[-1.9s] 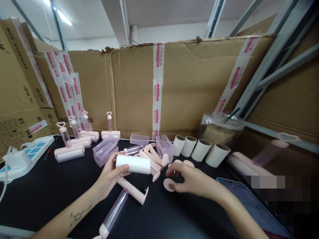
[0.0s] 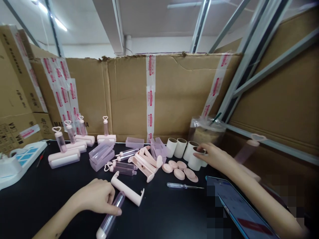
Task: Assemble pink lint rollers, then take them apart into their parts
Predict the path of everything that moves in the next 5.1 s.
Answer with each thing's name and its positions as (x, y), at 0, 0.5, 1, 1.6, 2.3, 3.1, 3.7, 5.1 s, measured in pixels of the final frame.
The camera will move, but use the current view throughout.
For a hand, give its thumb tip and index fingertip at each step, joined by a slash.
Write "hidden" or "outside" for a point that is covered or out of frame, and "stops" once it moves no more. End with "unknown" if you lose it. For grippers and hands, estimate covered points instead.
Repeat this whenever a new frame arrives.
pink roller bracket: (127, 190) (136, 199) (130, 180) (133, 192) (132, 194) (131, 195) (130, 194) (142, 146)
purple handle with heart loop: (111, 214) (113, 203) (116, 184) (119, 188) (118, 187) (115, 185) (115, 184) (122, 177)
clear-handled screwdriver: (184, 186) (182, 186) (179, 171) (156, 172) (151, 169) (149, 171) (151, 172) (169, 155)
left hand: (119, 211)/(107, 208) (121, 206)/(119, 200) (124, 194)/(126, 182) (129, 196)/(129, 191) (130, 197)/(130, 194) (130, 201)/(130, 197) (129, 199)/(130, 194) (125, 180)/(131, 178)
right hand: (195, 152)/(197, 153) (180, 189)/(176, 187) (189, 158)/(181, 156) (155, 174)/(157, 172) (157, 172)/(153, 173) (156, 173)/(152, 174) (156, 174)/(152, 175) (152, 154)/(151, 154)

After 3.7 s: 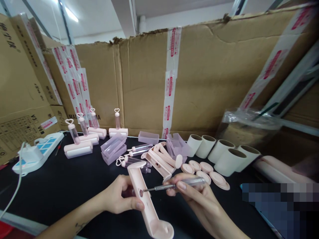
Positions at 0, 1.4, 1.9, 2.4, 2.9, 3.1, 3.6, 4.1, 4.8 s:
pink roller bracket: (145, 199) (159, 144) (154, 151) (152, 154) stops
purple handle with heart loop: (128, 192) (136, 185) (136, 183) (136, 183) (136, 179) stops
clear-handled screwdriver: (177, 185) (196, 158) (211, 156) (229, 154) (226, 197) (209, 202) (207, 193) (225, 199) (225, 199)
translucent purple roller cover: (79, 152) (79, 152) (79, 152) (79, 152) (79, 152) (79, 152) (79, 152) (82, 154) (113, 163)
white paper roll: (79, 151) (79, 151) (79, 151) (79, 151) (79, 151) (79, 151) (79, 151) (82, 153) (113, 158)
pink roller bracket: (78, 146) (78, 146) (78, 146) (78, 146) (78, 146) (78, 146) (78, 146) (79, 147) (111, 147)
purple handle with heart loop: (73, 132) (73, 132) (73, 132) (73, 132) (73, 132) (73, 132) (73, 132) (76, 133) (97, 117)
left hand: (144, 207)/(144, 197) (138, 179)/(145, 178) (139, 178)/(145, 172) (138, 180)/(144, 174) (139, 180)/(145, 173) (139, 180)/(146, 174) (104, 144)/(108, 139) (81, 145)/(73, 146) (109, 145)/(105, 140)
right hand: (179, 181)/(173, 180) (171, 154)/(169, 153) (156, 153)/(159, 150) (224, 150)/(222, 144) (227, 190)/(211, 183) (212, 198)/(193, 190) (204, 189)/(191, 179) (209, 205)/(196, 197) (199, 188)/(187, 182)

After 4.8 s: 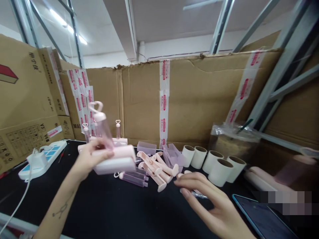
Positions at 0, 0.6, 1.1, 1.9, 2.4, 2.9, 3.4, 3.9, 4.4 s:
translucent purple roller cover: (115, 166) (154, 226) (159, 215) (111, 146) (96, 155) (102, 156) stops
white paper roll: (115, 163) (156, 220) (160, 209) (181, 192) (178, 196) (174, 192) (148, 176) (150, 181) (147, 196)
pink roller bracket: (113, 153) (160, 209) (163, 198) (190, 185) (186, 187) (181, 185) (148, 188) (150, 195) (149, 211)
purple handle with heart loop: (103, 128) (167, 178) (175, 174) (211, 163) (204, 164) (213, 169) (152, 220) (150, 219) (154, 227)
left hand: (112, 151)/(108, 148) (156, 212)/(153, 190) (150, 208)/(149, 189) (104, 150)/(102, 138) (96, 156)/(91, 149) (95, 140)/(89, 140) (140, 171)/(142, 168) (144, 180)/(142, 173) (143, 187)/(141, 182)
right hand: (185, 190)/(176, 184) (160, 190)/(159, 187) (168, 182)/(167, 179) (198, 169)/(194, 165) (194, 170)/(189, 167) (192, 174)/(192, 172) (161, 217)/(143, 216) (168, 182)/(165, 178) (163, 193)/(162, 190)

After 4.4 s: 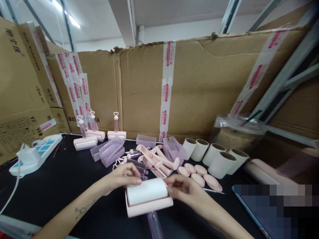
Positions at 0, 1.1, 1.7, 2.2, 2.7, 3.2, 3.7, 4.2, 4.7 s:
white paper roll: (147, 191) (141, 221) (141, 219) (143, 215) (144, 214) (136, 197) (118, 162) (137, 173) (144, 184)
pink roller bracket: (150, 207) (146, 237) (145, 237) (149, 235) (154, 232) (148, 231) (138, 199) (145, 202) (145, 202)
purple handle with heart loop: (156, 226) hidden hidden hidden hidden hidden (129, 224) stops
round pink end cap: hidden hidden hidden hidden hidden (123, 216) (137, 191) (147, 173) (155, 186)
left hand: (144, 184)/(141, 178) outside/(152, 225) outside/(155, 222) (159, 227)/(158, 212) (160, 222)/(158, 209) (151, 195)/(149, 188) (126, 154)/(119, 146) (140, 178)/(143, 162) (144, 188)/(153, 175)
right hand: (165, 189)/(163, 185) (166, 222)/(163, 210) (168, 221)/(165, 211) (167, 214)/(165, 205) (166, 210)/(167, 201) (168, 213)/(164, 200) (156, 196)/(158, 197) (166, 181)/(161, 173) (161, 193)/(154, 177)

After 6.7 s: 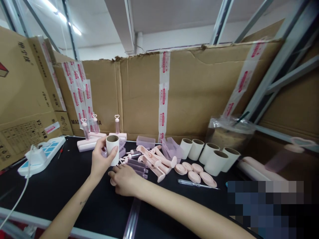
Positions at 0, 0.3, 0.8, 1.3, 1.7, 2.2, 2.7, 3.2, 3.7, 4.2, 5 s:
clear-handled screwdriver: (197, 185) (197, 185) (197, 185) (197, 185) (197, 185) (197, 185) (197, 185) (194, 182) (208, 168) (192, 184) (183, 187)
white paper roll: (113, 150) (113, 151) (118, 153) (134, 167) (157, 183) (244, 164) (231, 168) (229, 165) stops
pink roller bracket: (145, 191) (145, 191) (145, 191) (145, 191) (144, 192) (143, 192) (141, 195) (138, 198) (143, 176) (139, 189) (147, 191)
purple handle with heart loop: (132, 218) (132, 218) (132, 218) (132, 218) (133, 219) (134, 219) (132, 222) (113, 215) (130, 172) (129, 182) (132, 187)
left hand: (115, 146)/(109, 138) (116, 147)/(111, 140) (116, 147)/(114, 141) (133, 162)/(131, 153) (149, 197)/(145, 165) (143, 194)/(130, 188) (145, 212)/(130, 197) (131, 201)/(127, 198) (140, 180)/(141, 164) (139, 187)/(133, 178) (145, 200)/(146, 191)
right hand: (116, 186)/(112, 176) (115, 186)/(113, 179) (192, 167)/(190, 162) (186, 170)/(187, 167) (156, 197)/(150, 176) (237, 164)/(250, 167) (230, 167)/(244, 160) (195, 181)/(189, 181) (198, 163)/(192, 162) (188, 183)/(183, 183) (179, 189)/(175, 192)

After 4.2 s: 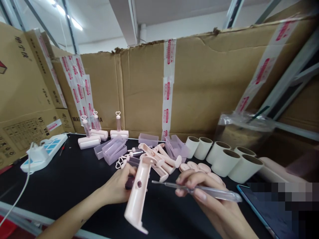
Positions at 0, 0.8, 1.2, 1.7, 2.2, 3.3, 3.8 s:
clear-handled screwdriver: (199, 191) (189, 194) (189, 197) (186, 195) (178, 192) (178, 148) hidden
pink roller bracket: (139, 193) (147, 198) (148, 199) (147, 201) (145, 201) (158, 141) (153, 146)
purple handle with heart loop: (129, 183) (132, 188) (132, 190) (131, 190) (130, 190) (132, 178) (135, 180)
left hand: (140, 188)/(133, 178) (146, 204)/(147, 193) (148, 202)/(146, 192) (146, 205)/(146, 197) (145, 204)/(144, 198) (138, 183)/(145, 183) (140, 184)/(149, 177)
right hand: (194, 188)/(189, 187) (183, 194)/(179, 197) (184, 199)/(180, 203) (184, 197)/(179, 200) (179, 191)/(175, 195) (163, 147)/(164, 147) (156, 149)/(156, 145)

